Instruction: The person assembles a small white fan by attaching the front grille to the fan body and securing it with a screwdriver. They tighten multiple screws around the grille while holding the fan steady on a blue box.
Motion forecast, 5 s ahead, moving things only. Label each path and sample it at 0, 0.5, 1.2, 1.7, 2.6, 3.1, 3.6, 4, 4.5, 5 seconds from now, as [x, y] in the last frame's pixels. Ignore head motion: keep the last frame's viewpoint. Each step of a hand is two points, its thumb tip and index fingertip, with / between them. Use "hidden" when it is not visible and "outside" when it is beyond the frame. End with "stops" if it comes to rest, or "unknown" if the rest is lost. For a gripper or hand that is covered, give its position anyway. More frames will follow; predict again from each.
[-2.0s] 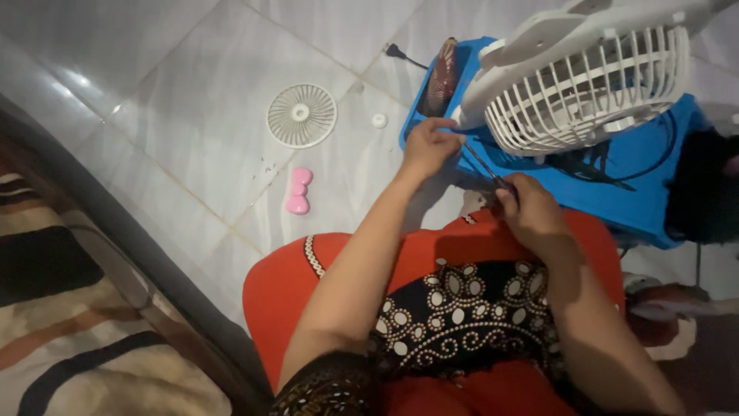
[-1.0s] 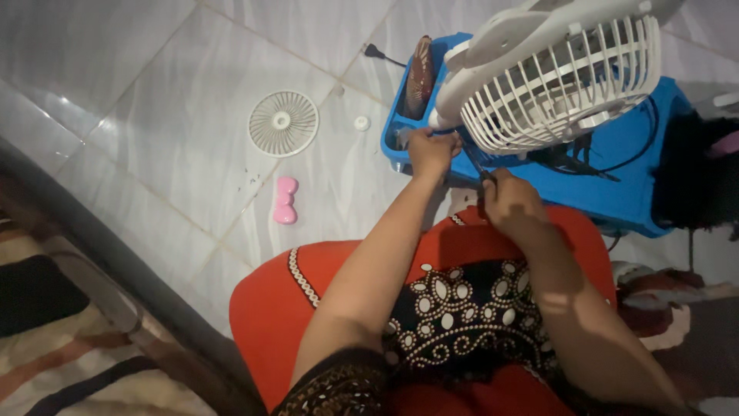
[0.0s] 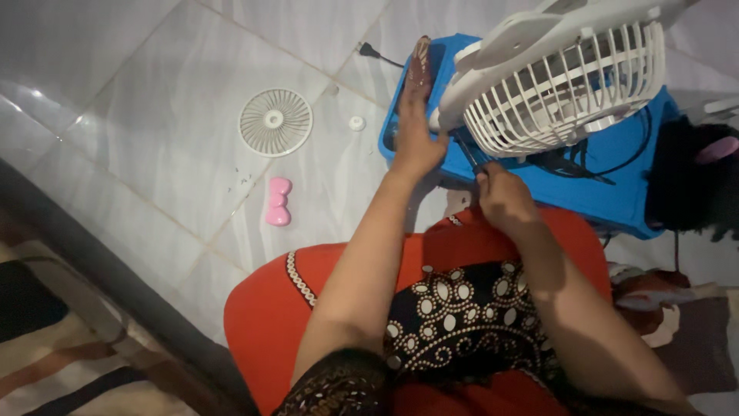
small white fan: [557, 72] [547, 64] [475, 36] [489, 39] [509, 40] [507, 43] [502, 43] [499, 37] [505, 37] [504, 46]
purple-handled screwdriver: [478, 169] [490, 178] [487, 134] [492, 143] [492, 171] [485, 171] [483, 161] [484, 161] [486, 166] [488, 167]
left hand: [439, 129]/[424, 93] [463, 139]/[446, 113] [442, 121]/[440, 121] [443, 125]/[442, 120] [444, 131]/[440, 132] [445, 128]/[441, 123] [447, 127]/[444, 120] [449, 123]/[446, 116] [452, 124]/[446, 119] [451, 128]/[443, 125]
right hand: [481, 175]/[483, 174] [491, 192]/[506, 177] [491, 137]/[498, 105] [506, 148]/[524, 115] [502, 196]/[501, 180] [488, 186]/[506, 167] [499, 162]/[512, 151] [502, 177]/[505, 146] [490, 183]/[504, 143] [503, 178]/[510, 156]

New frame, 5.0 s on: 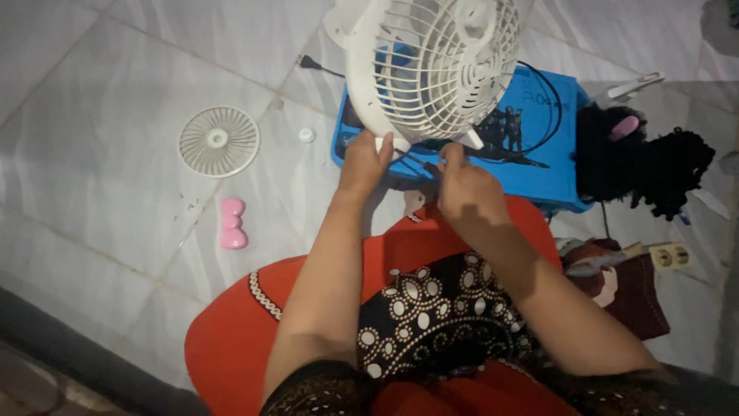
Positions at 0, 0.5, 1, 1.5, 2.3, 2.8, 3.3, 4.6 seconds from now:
right hand: [444, 176]/[448, 155] [445, 179]/[445, 151] [447, 183]/[439, 149] [432, 176]/[447, 155] [439, 176]/[443, 158] [438, 171]/[450, 152] [434, 180]/[438, 171] [435, 178]/[445, 162]

